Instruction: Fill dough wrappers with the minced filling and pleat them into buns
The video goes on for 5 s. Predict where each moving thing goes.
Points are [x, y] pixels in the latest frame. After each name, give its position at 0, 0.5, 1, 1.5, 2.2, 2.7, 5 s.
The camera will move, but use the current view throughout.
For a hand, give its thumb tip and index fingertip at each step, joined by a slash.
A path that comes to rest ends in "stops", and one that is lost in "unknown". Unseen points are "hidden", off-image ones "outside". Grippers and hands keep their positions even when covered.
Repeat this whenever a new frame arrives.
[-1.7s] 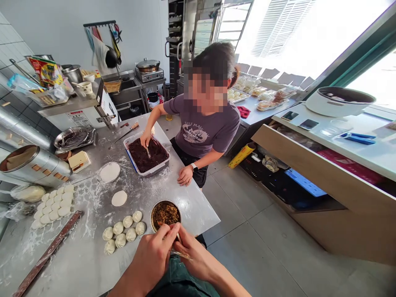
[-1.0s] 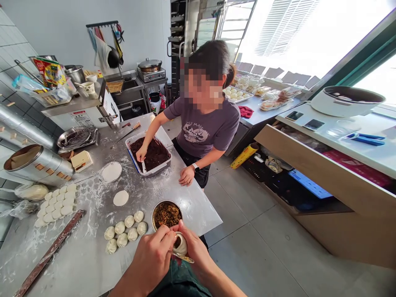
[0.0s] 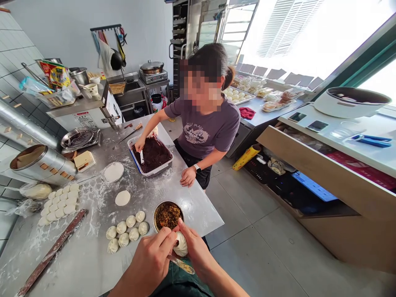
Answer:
pleated white bun: [180, 244] [179, 245] [176, 245] [175, 247] [171, 246] [156, 252] hidden
round dough wrapper / bun: [123, 198] [123, 198] [123, 198] [123, 198] [123, 198] [123, 198] [150, 200]
metal filling spatula: [181, 264] [178, 269] [176, 274] [175, 277] [167, 267] [148, 258] [141, 216]
left hand: [166, 245]/[180, 232] [162, 249]/[177, 239] [160, 252]/[174, 242] [159, 255]/[174, 243] [158, 249]/[167, 246] [146, 258]/[151, 255] [144, 210]/[148, 205]
right hand: [182, 218]/[173, 236] [177, 219]/[169, 238] [173, 220]/[166, 238] [174, 219]/[165, 241] [167, 220]/[162, 238] [159, 228]/[157, 241] unknown

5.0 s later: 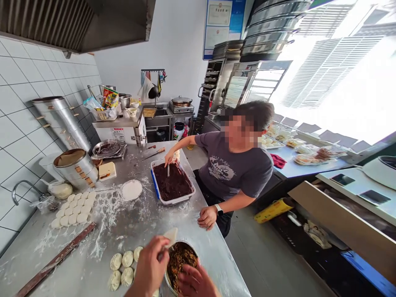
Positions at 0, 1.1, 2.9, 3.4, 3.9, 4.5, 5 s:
round dough wrapper / bun: [170, 238] [188, 289] [209, 296] [218, 296] [208, 273] [208, 276] [228, 288]
metal filling spatula: [160, 256] [164, 270] [185, 279] [184, 284] [195, 275] [196, 271] [176, 264]
left hand: [164, 248]/[169, 244] [181, 277]/[178, 277] [190, 281]/[186, 276] [189, 280]/[185, 285] [180, 290]/[194, 276] [182, 292]/[195, 275] [167, 274]/[175, 263]

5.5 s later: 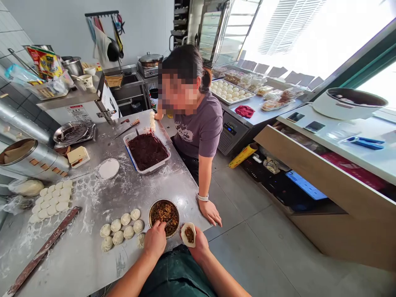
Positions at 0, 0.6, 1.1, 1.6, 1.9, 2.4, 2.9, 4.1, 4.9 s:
round dough wrapper / bun: [189, 235] [184, 230] [187, 225] [171, 216] [173, 217] [168, 221] [167, 227] [178, 238] [164, 232]
metal filling spatula: [166, 224] [171, 226] [177, 224] [167, 221] [165, 220] [162, 225] [139, 227] [167, 234] [159, 236]
left hand: [167, 229]/[166, 224] [168, 229]/[170, 225] [171, 239]/[182, 225] [158, 239]/[165, 223] [155, 242]/[162, 225] [149, 240]/[159, 225] [129, 242]/[135, 229] [160, 237]/[167, 233] [145, 257]/[158, 240]
right hand: [191, 219]/[186, 223] [188, 216]/[182, 219] [190, 214]/[185, 212] [177, 205]/[173, 201] [178, 204]/[174, 202] [173, 204]/[166, 204] [169, 216]/[165, 211] [178, 221]/[174, 228] [168, 216]/[160, 216]

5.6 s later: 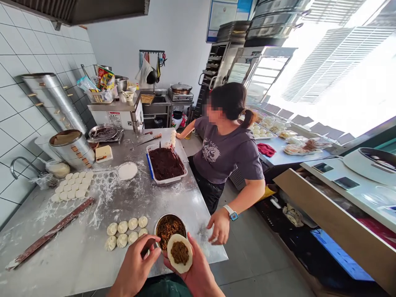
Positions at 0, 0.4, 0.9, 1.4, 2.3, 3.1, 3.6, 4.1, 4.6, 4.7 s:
round dough wrapper / bun: [179, 253] [172, 261] [172, 265] [173, 269] [173, 261] [174, 256] stops
metal filling spatula: [157, 244] [158, 252] [166, 264] [174, 276] [173, 273] [168, 265] [172, 265] [174, 269] [176, 268] [176, 272]
left hand: [158, 247]/[158, 242] [165, 249]/[168, 247] [164, 251]/[168, 255] [166, 259]/[171, 262] [165, 255]/[170, 252] [163, 248]/[168, 247] [165, 250]/[169, 250] [165, 253]/[170, 255] stops
right hand: [187, 234]/[173, 239] [172, 252]/[166, 251] [168, 252]/[166, 257] [168, 266]/[169, 267] [168, 253]/[167, 258] [170, 252]/[163, 247] [170, 245]/[165, 248] [169, 258]/[167, 254] [171, 249]/[166, 253] [171, 248]/[166, 251]

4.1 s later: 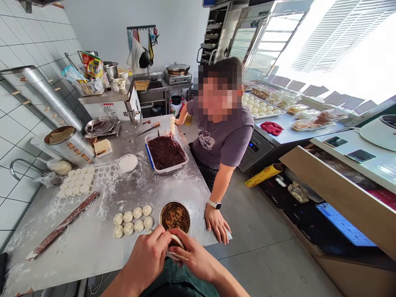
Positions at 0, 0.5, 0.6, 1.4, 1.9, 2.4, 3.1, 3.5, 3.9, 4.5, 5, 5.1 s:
metal filling spatula: [176, 256] [177, 255] [178, 259] [175, 256] [177, 258] [176, 264] [175, 264] [174, 270] [172, 271] [170, 275] stops
left hand: [166, 241]/[172, 243] [166, 242]/[174, 238] [166, 241]/[172, 241] [167, 240]/[172, 240] [166, 244]/[177, 237] [165, 243]/[174, 238] [162, 246]/[174, 239] [159, 246]/[170, 242] [157, 248]/[171, 238] [156, 251]/[170, 243] [156, 252]/[168, 247] [157, 251]/[165, 251]
right hand: [169, 247]/[168, 243] [171, 238]/[167, 241] [171, 237]/[167, 240] [173, 231]/[168, 235] [179, 221]/[169, 236] [177, 221]/[167, 239] [173, 222]/[165, 236] [172, 222]/[166, 240] [173, 220]/[162, 240] [170, 219]/[160, 238] [170, 220]/[160, 242] [168, 220]/[159, 238]

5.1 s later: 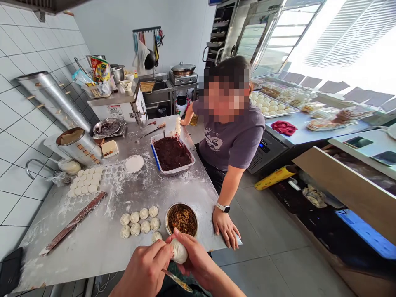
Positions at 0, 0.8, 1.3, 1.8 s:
round dough wrapper / bun: [179, 252] [166, 257] [142, 244] [144, 240]
metal filling spatula: [178, 280] [160, 275] [141, 239] [144, 242]
left hand: [166, 256]/[174, 256] [155, 264]/[161, 262] [140, 244]/[142, 245] [143, 248]/[141, 235]
right hand: [176, 225]/[167, 243] [163, 229]/[158, 251] [181, 228]/[177, 239] [194, 232]/[190, 240]

